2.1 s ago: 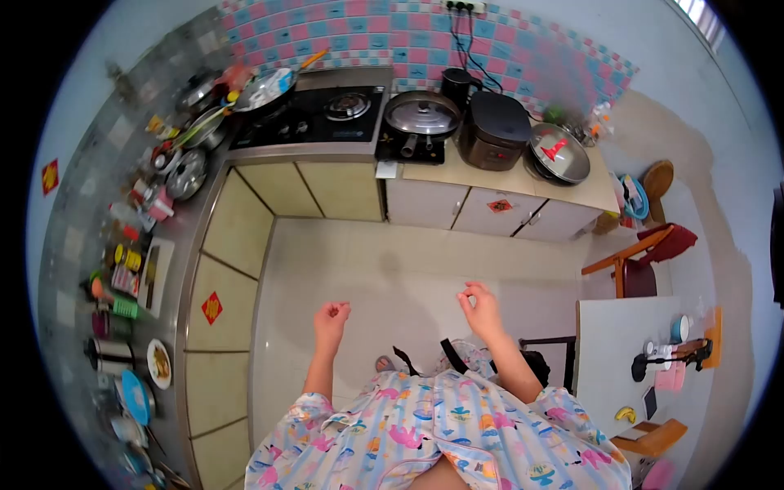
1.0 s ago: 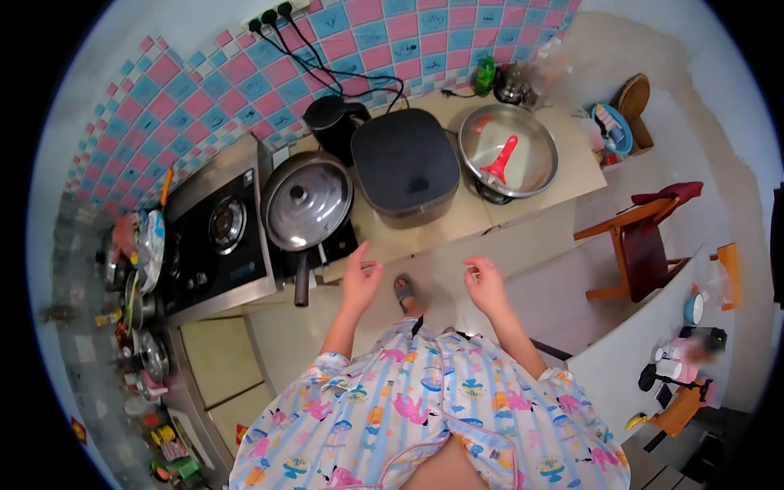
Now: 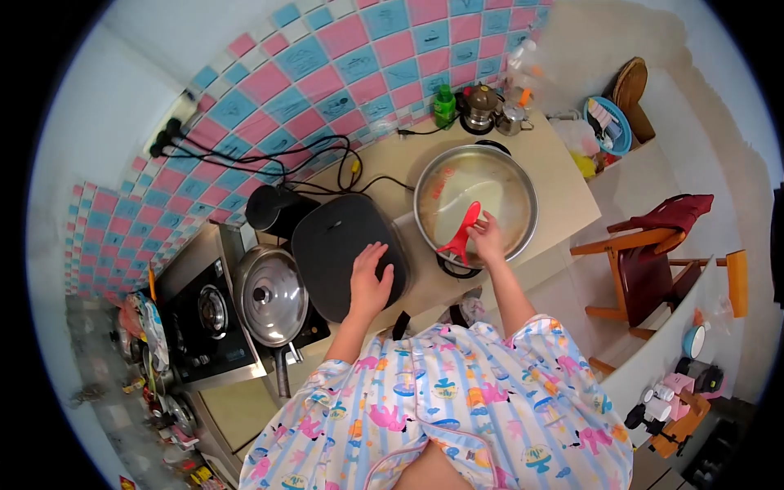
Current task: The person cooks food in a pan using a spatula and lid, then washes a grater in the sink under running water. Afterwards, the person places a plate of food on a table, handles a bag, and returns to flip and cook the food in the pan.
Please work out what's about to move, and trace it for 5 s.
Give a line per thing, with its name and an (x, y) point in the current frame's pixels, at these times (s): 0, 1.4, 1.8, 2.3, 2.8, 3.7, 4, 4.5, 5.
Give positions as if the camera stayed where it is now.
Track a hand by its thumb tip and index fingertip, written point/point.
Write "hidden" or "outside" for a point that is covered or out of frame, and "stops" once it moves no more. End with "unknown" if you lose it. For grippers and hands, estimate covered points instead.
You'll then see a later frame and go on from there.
glass lid with red handle: (475, 206) (587, 156) (588, 161) (489, 191) (476, 206) stops
steel wok lid with black knob: (271, 296) (271, 296) (271, 296) (271, 296) (271, 296) (271, 296) (271, 296) (268, 296) (213, 303)
metal spatula: (294, 352) (294, 352) (294, 352) (294, 352) (294, 352) (294, 352) (294, 352) (291, 349) (262, 325)
left hand: (389, 267)/(384, 247) (493, 215)/(493, 201) (508, 218)/(508, 207) (476, 234)/(469, 222) (440, 271)/(430, 257) (284, 389)/(270, 382) (261, 355)/(249, 346) (255, 301)/(250, 289) (189, 312)/(183, 302)
right hand: (468, 228)/(483, 211) (559, 187)/(565, 176) (561, 186)/(568, 176) (487, 215)/(489, 203) (470, 225)/(474, 213) (331, 364)/(330, 361) (313, 356)/(311, 351) (290, 349)/(293, 341) (277, 342)/(282, 344)

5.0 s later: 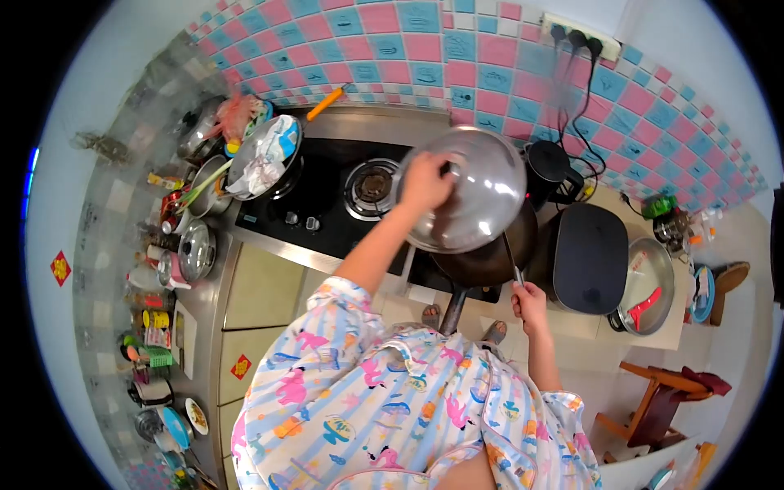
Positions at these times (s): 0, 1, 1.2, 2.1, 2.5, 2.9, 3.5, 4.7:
glass lid with red handle: (648, 287) (648, 287) (648, 287) (648, 287) (648, 287) (648, 287) (650, 288) (661, 255)
steel wok lid with black knob: (459, 190) (481, 229) stops
metal spatula: (511, 257) (577, 261) (585, 261) (564, 295) (599, 329) (685, 328) (693, 349) (680, 340)
left hand: (452, 175)/(451, 160) (491, 229)/(495, 216) (494, 231)/(494, 211) (478, 340)/(468, 325) (518, 361)/(514, 349) (653, 327)/(656, 317) (657, 298)/(656, 287) (663, 269)/(663, 264)
right hand: (515, 284)/(513, 288) (579, 313)/(568, 308) (592, 311)/(580, 304) (579, 339)/(571, 327) (603, 367)/(599, 360) (677, 357)/(672, 356) (687, 370)/(683, 370) (686, 352)/(684, 354)

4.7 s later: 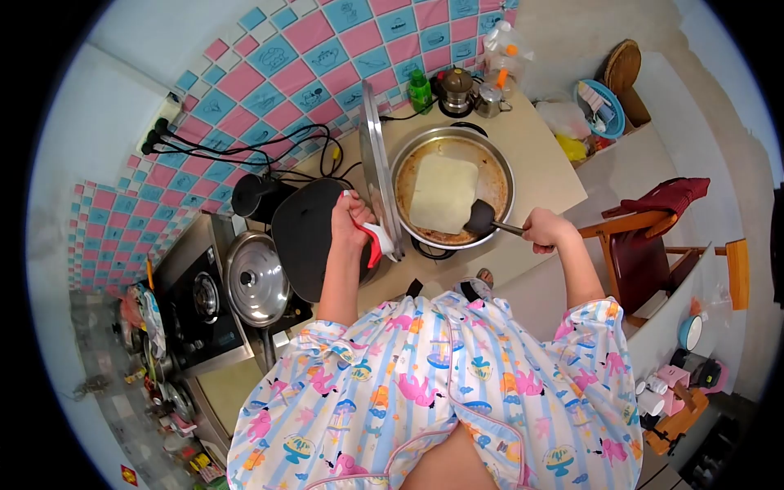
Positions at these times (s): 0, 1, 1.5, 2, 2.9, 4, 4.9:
glass lid with red handle: (379, 171) (381, 174) (381, 178) (385, 179) (388, 183) (403, 180) (404, 178)
metal spatula: (506, 228) (471, 230) (460, 229) (498, 219) (476, 218) (482, 218) (470, 218)
square flatbread: (442, 194) (433, 175) (432, 175) (470, 170) (454, 190) (461, 189) (464, 183)
right hand: (530, 236)/(531, 238) (482, 250)/(482, 256) (466, 245)/(468, 252) (508, 245)/(503, 244) (487, 243)/(486, 230) (493, 248)/(491, 235) (483, 240)/(481, 230)

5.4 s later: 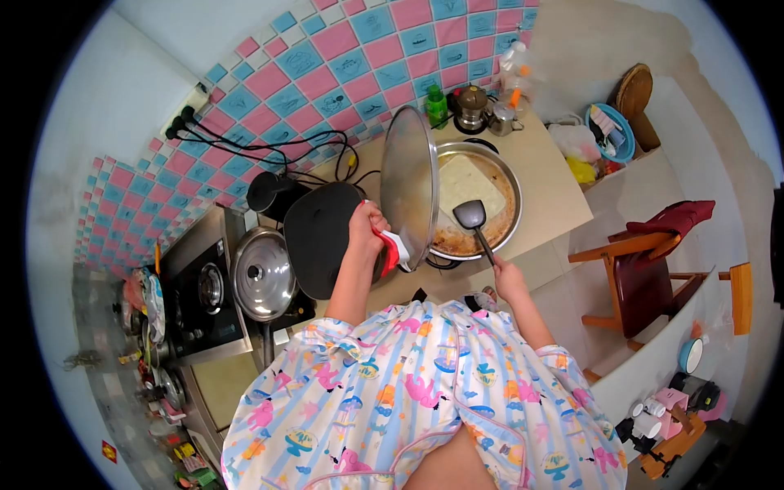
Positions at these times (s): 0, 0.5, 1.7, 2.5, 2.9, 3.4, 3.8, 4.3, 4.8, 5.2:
metal spatula: (483, 240) (477, 228) (461, 220) (473, 214) (476, 227) (489, 227) (463, 225) (488, 229) (492, 212) (464, 235)
right hand: (495, 267)/(494, 257) (491, 250)/(489, 242) (472, 235)/(468, 229) (485, 233)/(484, 226) (489, 246)/(485, 237) (500, 249)/(499, 242) (476, 242)/(475, 235) (500, 246)/(498, 237) (501, 230)/(500, 222) (478, 248)/(473, 241)

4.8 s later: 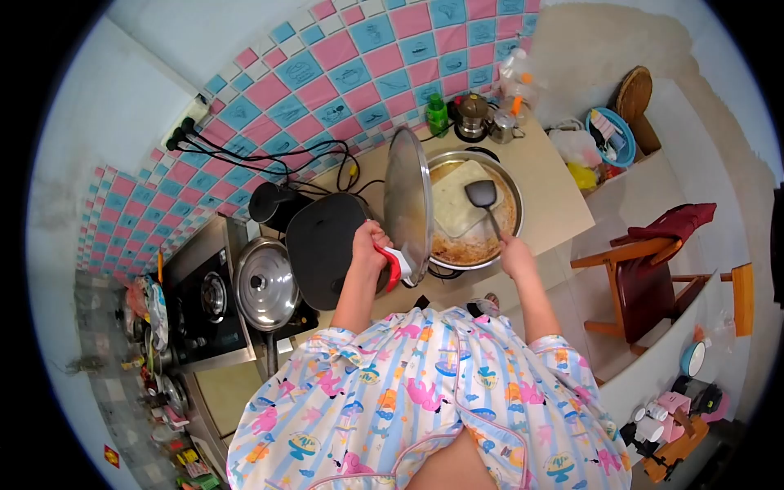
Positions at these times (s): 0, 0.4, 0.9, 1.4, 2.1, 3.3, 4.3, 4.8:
glass lid with red handle: (408, 205) (403, 205) (409, 205) (407, 206) (412, 204) (466, 203) stops
metal spatula: (494, 223) (466, 246) (472, 231) (490, 227) (474, 247) (550, 243) (532, 196) (506, 186)
left hand: (380, 227)/(372, 228) (377, 228)/(370, 228) (380, 225)/(374, 225) (379, 226)/(372, 229) (383, 222)/(376, 224) (466, 214)/(462, 211) (467, 204)/(461, 208) (463, 204)/(460, 199)
right hand: (503, 241)/(502, 232) (480, 259)/(474, 252) (485, 244)/(481, 236) (500, 241)/(498, 235) (488, 265)/(486, 257) (552, 281)/(557, 266) (556, 226)/(553, 212) (532, 219)/(529, 206)

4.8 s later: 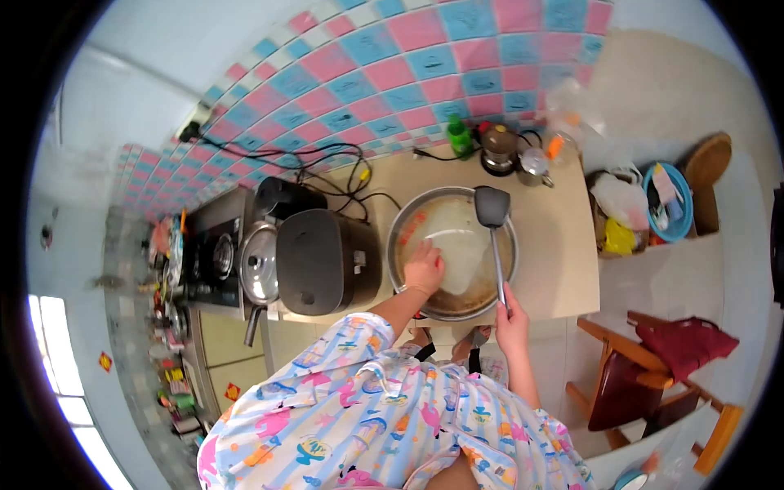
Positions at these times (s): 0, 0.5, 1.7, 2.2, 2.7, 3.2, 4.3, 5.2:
glass lid with red handle: (452, 252) (438, 256) (425, 270) (425, 270) (425, 270) (425, 270) hidden hidden
metal spatula: (496, 251) (458, 262) (305, 266) (307, 273) (307, 273) (307, 273) hidden hidden
white plastic grater: hidden hidden hidden hidden hidden (145, 345) (139, 309) (129, 322)
left hand: (439, 258)/(438, 251) (436, 259)/(431, 250) (234, 337)/(233, 333) (227, 382)/(226, 377) (211, 399)/(208, 394) (209, 417)/(209, 415) (163, 328)/(163, 325) (155, 319)/(159, 315)
right hand: (499, 306)/(505, 288) (452, 317)/(459, 295) (298, 326)/(297, 315) (246, 377)/(250, 377) (220, 385)/(223, 386) (203, 383)/(205, 382) (164, 298)/(164, 291) (156, 324)/(155, 311)

